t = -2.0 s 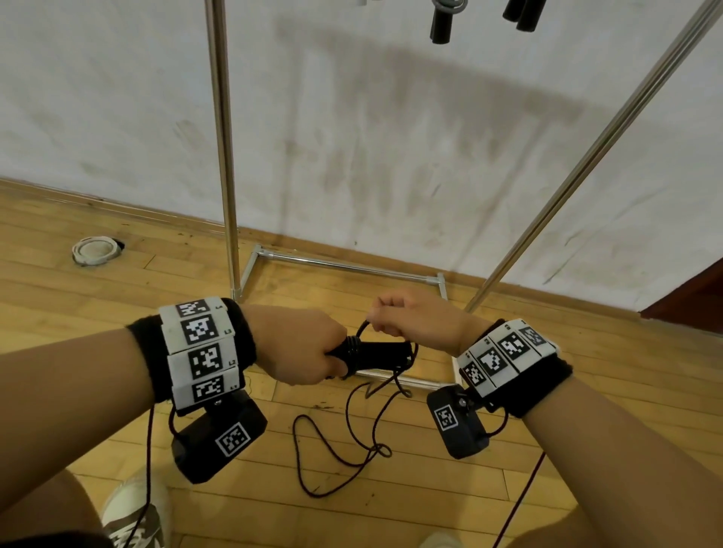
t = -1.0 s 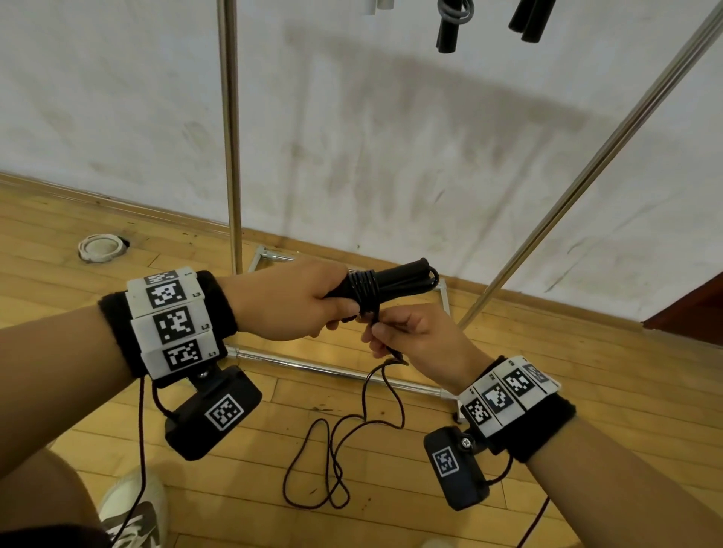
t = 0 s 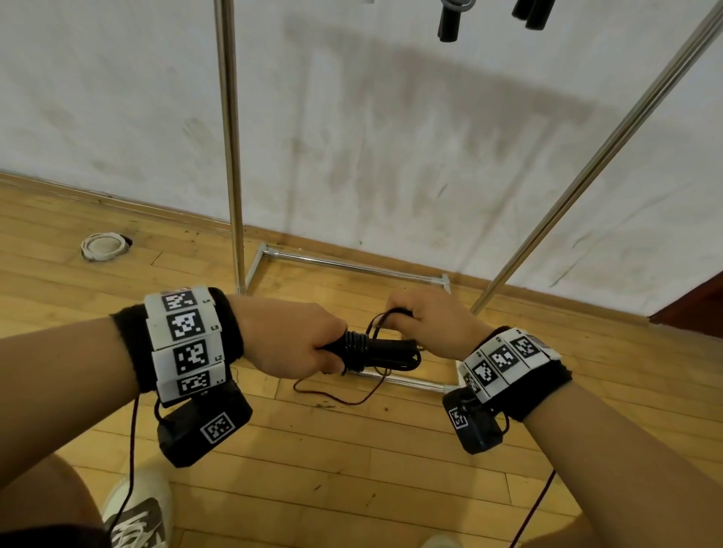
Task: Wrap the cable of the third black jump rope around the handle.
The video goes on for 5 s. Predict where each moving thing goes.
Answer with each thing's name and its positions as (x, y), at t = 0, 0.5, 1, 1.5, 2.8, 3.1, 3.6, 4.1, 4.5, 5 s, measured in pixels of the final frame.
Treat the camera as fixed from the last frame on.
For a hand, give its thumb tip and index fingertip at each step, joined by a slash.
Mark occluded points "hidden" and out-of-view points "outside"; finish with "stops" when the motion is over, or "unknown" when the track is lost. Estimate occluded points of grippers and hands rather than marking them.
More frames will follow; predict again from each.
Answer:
black jump rope: (364, 353) (358, 336) (346, 289) (351, 273) (365, 269) (376, 296) (368, 349) (356, 281) (364, 267) (369, 303)
left hand: (347, 364)/(333, 359) (342, 346)/(331, 343) (335, 303)/(325, 301) (338, 287)/(327, 290) (355, 280)/(349, 289) (363, 310)/(357, 318) (354, 360)/(339, 356) (343, 293)/(334, 301) (348, 279)/(343, 290) (353, 313)/(348, 321)
right hand: (376, 316)/(385, 324) (367, 299)/(376, 311) (354, 309)/(363, 304) (361, 282)/(360, 304) (375, 297)/(363, 306) (384, 313)/(380, 330) (373, 326)/(393, 328) (376, 284)/(376, 297) (380, 305)/(364, 299) (381, 317)/(374, 330)

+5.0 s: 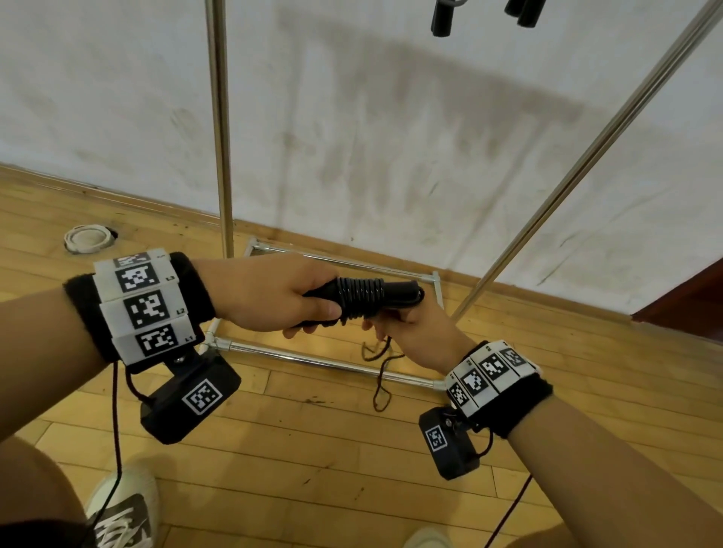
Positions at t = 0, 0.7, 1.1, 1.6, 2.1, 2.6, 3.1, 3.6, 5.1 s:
black jump rope: (359, 297) (353, 329) (347, 272) (358, 275) (361, 314) (357, 337) (350, 293) (355, 252) (358, 341)
left hand: (343, 306)/(338, 315) (336, 339)/(325, 335) (332, 284)/(321, 293) (341, 286)/(338, 298) (341, 321)/(331, 329) (338, 346)/(324, 347) (334, 308)/(323, 310) (336, 266)/(334, 273) (337, 349)/(325, 345)
right hand: (372, 312)/(364, 324) (379, 297)/(388, 304) (386, 283)/(377, 278) (380, 290)/(375, 319) (378, 337)/(386, 341) (387, 312)/(404, 320) (395, 290)/(394, 301) (383, 278)/(374, 303) (392, 268)/(417, 304)

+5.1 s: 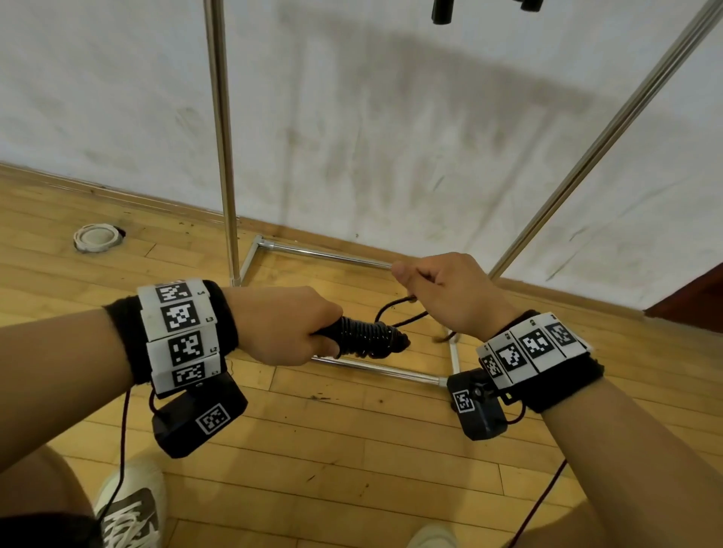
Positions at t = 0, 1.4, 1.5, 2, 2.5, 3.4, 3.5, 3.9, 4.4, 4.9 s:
black jump rope: (359, 338) (354, 258) (351, 245) (360, 252) (372, 317) (351, 268) (348, 251) (359, 246) (364, 247) (358, 258)
left hand: (338, 346)/(326, 342) (338, 272)/(325, 271) (337, 260)/(324, 259) (343, 264)/(337, 274) (350, 326)/(338, 329) (338, 280)/(326, 283) (339, 267)/(329, 273) (345, 262)/(341, 270) (345, 258)/(346, 277) (343, 262)/(364, 242)
right hand: (393, 263)/(420, 300) (383, 273)/(371, 274) (382, 274)/(372, 267) (382, 289)/(362, 286) (393, 322)/(404, 327) (377, 271)/(364, 278) (372, 274)/(355, 283) (381, 271)/(368, 278) (383, 263)/(379, 233) (378, 264)/(381, 244)

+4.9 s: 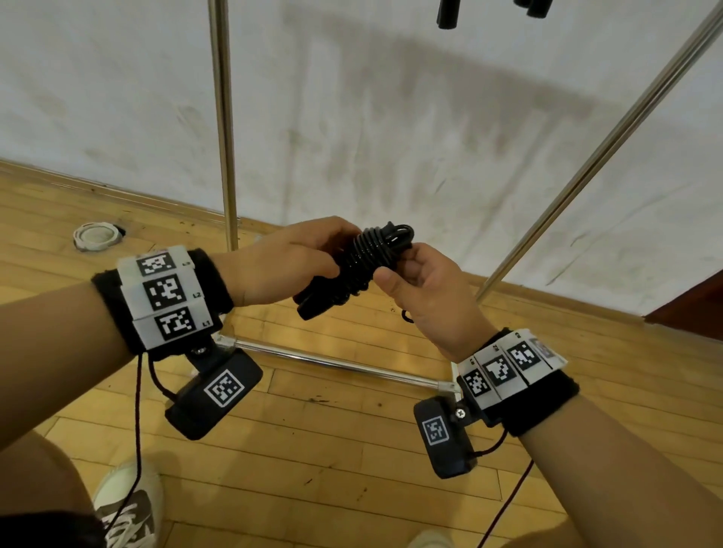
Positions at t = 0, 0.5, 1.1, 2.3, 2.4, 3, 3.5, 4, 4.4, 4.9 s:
black jump rope: (359, 262) (341, 258) (343, 258) (344, 298) (342, 306) (337, 294) (345, 289) (347, 282) (344, 284) (341, 277)
left hand: (344, 266)/(365, 246) (376, 272)/(356, 260) (371, 279)/(361, 257) (373, 320)/(364, 305) (374, 329)/(368, 315) (367, 311)/(354, 307) (379, 318)/(365, 294) (378, 304)/(350, 292) (375, 306)/(349, 285) (371, 299)/(364, 289)
right hand: (380, 269)/(383, 249) (360, 297)/(355, 280) (386, 265)/(393, 258) (363, 299)/(369, 288) (359, 309)/(370, 300) (362, 303)/(367, 283) (371, 282)/(378, 275) (367, 279)/(375, 271) (358, 280)/(374, 271) (356, 280)/(366, 263)

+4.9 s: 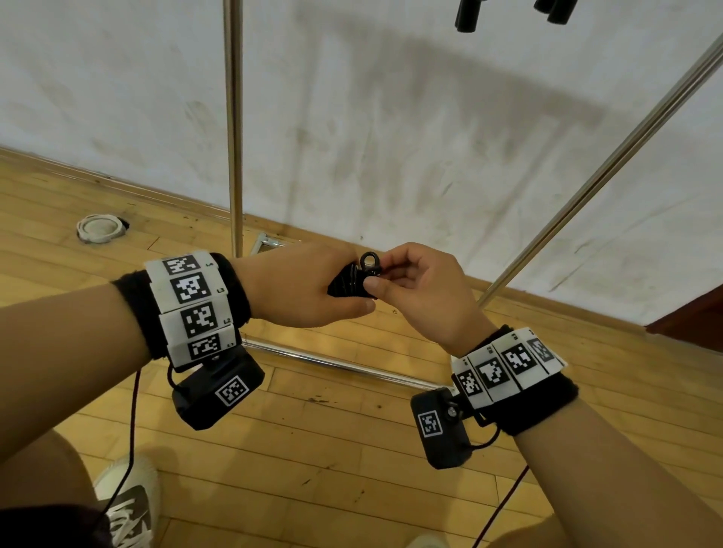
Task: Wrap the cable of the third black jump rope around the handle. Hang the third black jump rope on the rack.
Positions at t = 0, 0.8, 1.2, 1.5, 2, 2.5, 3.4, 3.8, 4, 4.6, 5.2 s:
black jump rope: (350, 280) (349, 269) (355, 269) (352, 285) (337, 261) (332, 264) (371, 362) (345, 304) (348, 323) (360, 329) (525, 196)
left hand: (381, 303)/(374, 293) (375, 304)/(373, 251) (366, 281)/(370, 274) (388, 301)/(356, 296) (360, 266)/(358, 277) (356, 263)/(341, 280) (377, 297)/(379, 299) (366, 268)/(364, 274) (370, 262)/(366, 266) (390, 240)/(387, 253) (522, 64)/(531, 60)
right hand: (365, 283)/(375, 266) (398, 241)/(394, 246) (390, 248)/(377, 245) (382, 271)/(383, 268) (408, 256)/(403, 253) (408, 263)/(405, 261) (406, 257)/(401, 253) (390, 266)/(392, 256) (374, 268)/(379, 255) (399, 275)/(398, 268) (581, 102)/(592, 93)

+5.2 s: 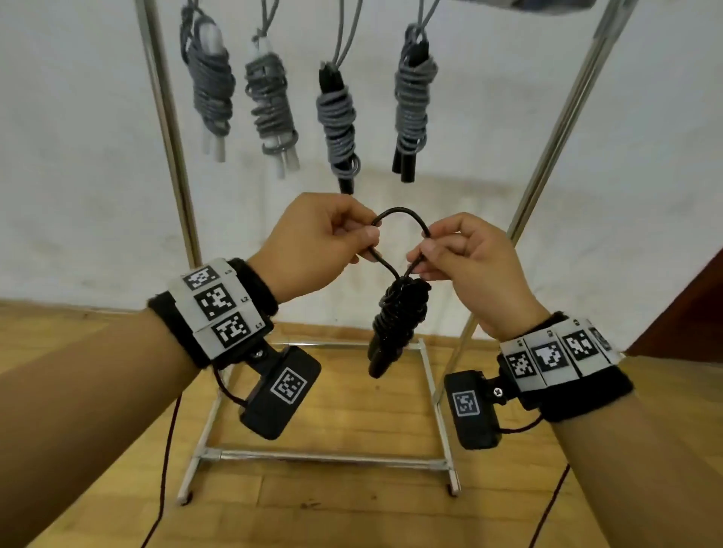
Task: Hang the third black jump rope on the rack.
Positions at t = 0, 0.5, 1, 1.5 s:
black jump rope: (399, 319) (498, 80) (499, 89) (505, 118)
left hand: (372, 231)/(378, 227) outside outside/(487, 8) outside
right hand: (425, 243)/(428, 239) outside (530, 15)/(531, 11) outside

